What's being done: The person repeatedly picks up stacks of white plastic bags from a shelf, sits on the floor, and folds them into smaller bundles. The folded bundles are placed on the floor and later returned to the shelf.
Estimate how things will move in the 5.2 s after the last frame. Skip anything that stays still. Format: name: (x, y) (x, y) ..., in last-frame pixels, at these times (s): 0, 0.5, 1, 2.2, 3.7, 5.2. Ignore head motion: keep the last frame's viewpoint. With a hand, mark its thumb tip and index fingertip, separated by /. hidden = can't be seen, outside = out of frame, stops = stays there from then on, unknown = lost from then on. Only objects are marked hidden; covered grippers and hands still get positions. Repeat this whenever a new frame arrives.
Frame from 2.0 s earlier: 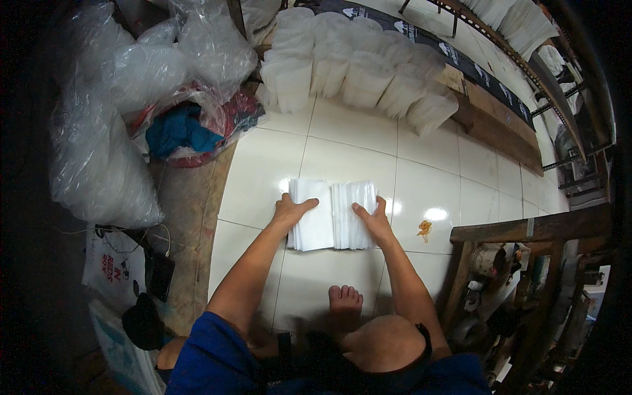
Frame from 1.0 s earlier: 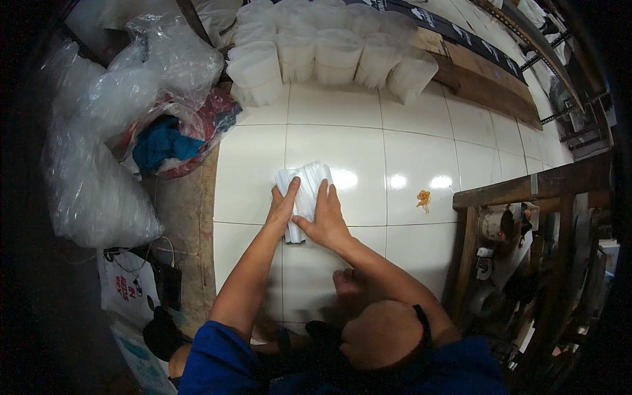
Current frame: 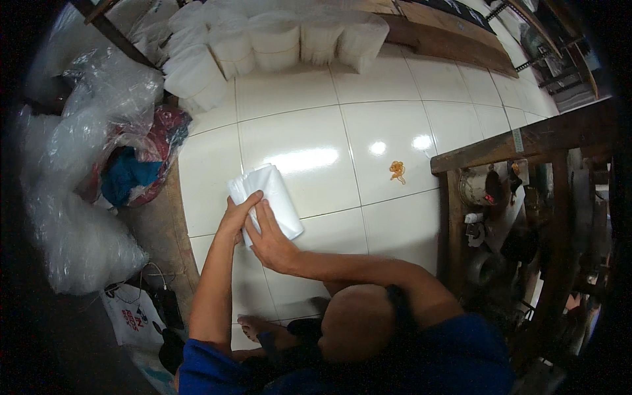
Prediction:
stack of white plastic bags: (270, 202) (267, 211) (277, 216) (291, 228) (348, 268) (344, 264)
rubber band: hidden hidden hidden (394, 192) hidden (344, 222)
left hand: (260, 193)/(245, 192) (257, 200)/(253, 195) (263, 212)/(264, 208) (272, 230)/(280, 221) (343, 294)/(349, 253) (339, 280)/(331, 216)
right hand: (253, 244)/(247, 212) (280, 210)/(292, 183) (273, 232)/(295, 184) (396, 193)/(399, 194) (354, 272)/(340, 230) (345, 216)/(341, 223)

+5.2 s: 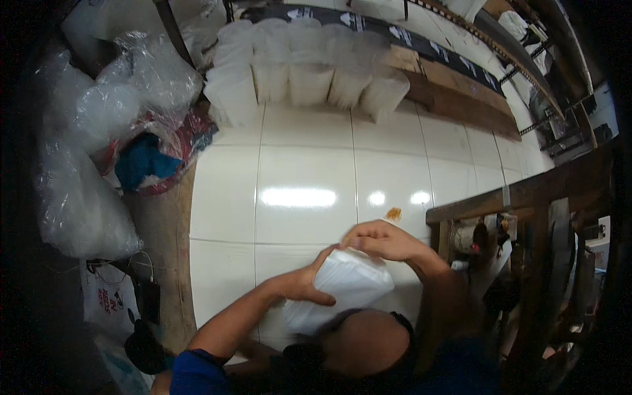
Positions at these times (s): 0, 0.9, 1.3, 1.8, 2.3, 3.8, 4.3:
stack of white plastic bags: (341, 286) (338, 294) (329, 291) (305, 245) (326, 269) (324, 206) (310, 212)
rubber band: (350, 248) (353, 276) (344, 268) hidden hidden hidden hidden
left hand: (332, 302)/(335, 244) (330, 309)/(326, 271) (333, 299)/(322, 264) (308, 251)/(284, 223) (300, 259)/(304, 231) (315, 252)/(290, 192) (316, 247)/(290, 194)
right hand: (351, 242)/(346, 248) (391, 296)/(390, 301) (397, 286)/(361, 280) (316, 300)/(312, 280) (347, 270)/(339, 252) (363, 214)/(351, 169) (305, 214)/(322, 158)

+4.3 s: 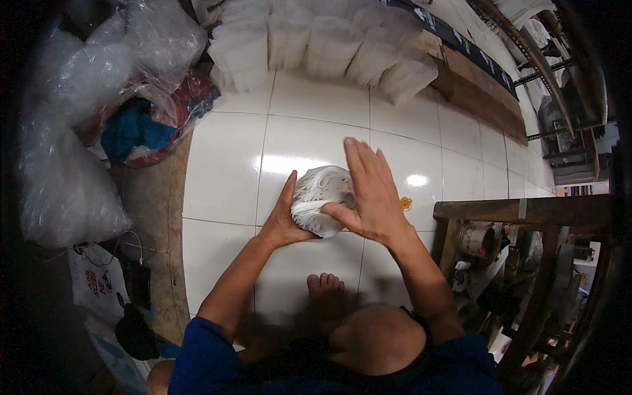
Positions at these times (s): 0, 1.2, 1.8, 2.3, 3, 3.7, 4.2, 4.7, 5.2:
stack of white plastic bags: (322, 200) (324, 199) (330, 193) (283, 75) (275, 64) stops
left hand: (319, 234)/(296, 176) (327, 235)/(311, 179) (328, 224)/(309, 175) (286, 108)/(255, 80) (276, 158)/(257, 134) unknown
right hand: (322, 207)/(345, 143) (314, 194)/(337, 145) (327, 188)/(349, 142) (342, 214)/(359, 192) (351, 211)/(366, 189) (236, 76)/(243, 68) unknown

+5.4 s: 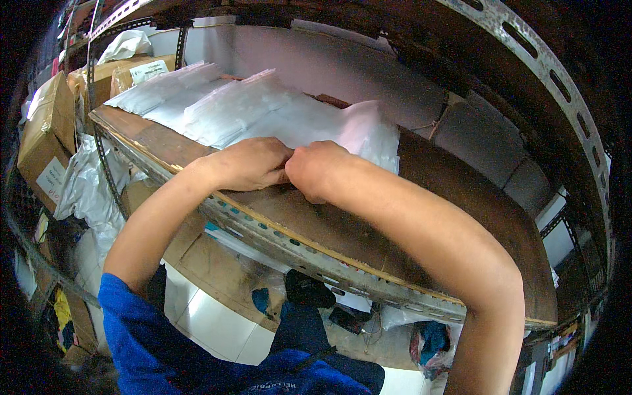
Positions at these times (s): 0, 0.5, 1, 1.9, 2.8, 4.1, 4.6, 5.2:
stack of white plastic bags: (331, 136) (349, 158) (482, 203) (521, 282) outside outside outside outside
left hand: (290, 176)/(289, 163) (300, 172)/(298, 160) (471, 166)/(456, 129) (516, 281)/(502, 265) outside outside outside outside
right hand: (311, 185)/(309, 183) (341, 175)/(336, 167) (526, 198)/(524, 181) (559, 314)/(567, 295) outside outside outside outside

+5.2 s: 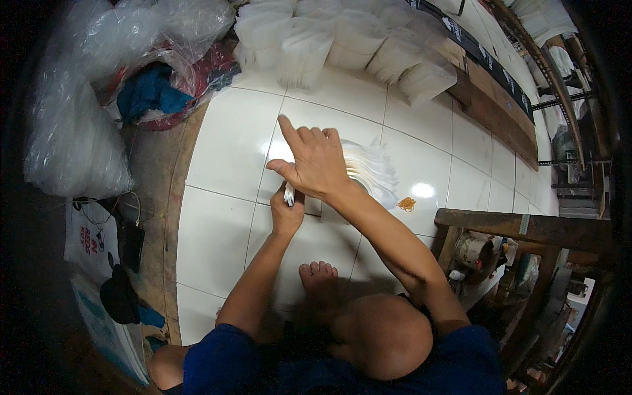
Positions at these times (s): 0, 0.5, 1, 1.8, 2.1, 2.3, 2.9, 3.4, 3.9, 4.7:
stack of white plastic bags: (348, 178) (337, 184) (329, 182) (334, 184) (333, 184) (336, 186) (347, 182) (333, 188) (315, 219) (363, 192)
left hand: (302, 190)/(298, 185) (288, 191)/(292, 179) (297, 204)/(296, 186) (318, 193)/(303, 169) (315, 192)/(301, 169) (315, 191)/(303, 170) (309, 190)/(304, 172) (302, 185)/(301, 169) (279, 194)/(282, 185) (332, 179)/(330, 179)
right hand: (268, 168)/(285, 119) (312, 188)/(308, 136) (348, 177)/(355, 172) (325, 161)/(347, 123) (316, 153)/(340, 114) (301, 157)/(321, 112) (293, 160)/(309, 118) (369, 192)/(370, 181) (359, 153)/(314, 156) (398, 184)/(411, 168)

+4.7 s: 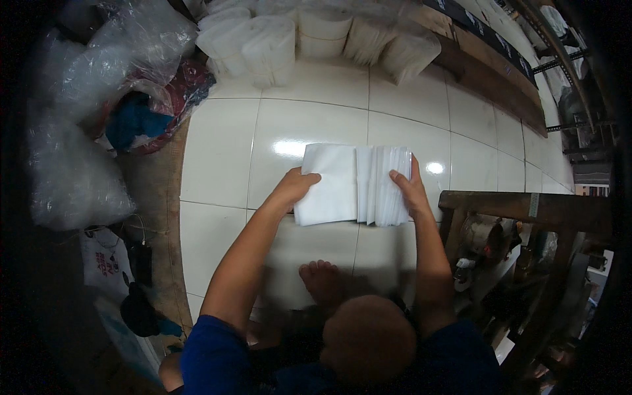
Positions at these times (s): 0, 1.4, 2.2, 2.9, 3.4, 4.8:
stack of white plastic bags: (354, 185) (351, 165) hidden hidden hidden hidden
left hand: (318, 177)/(319, 176) (337, 195)/(336, 182) unknown
right hand: (390, 172)/(404, 152) (363, 177)/(359, 165) unknown

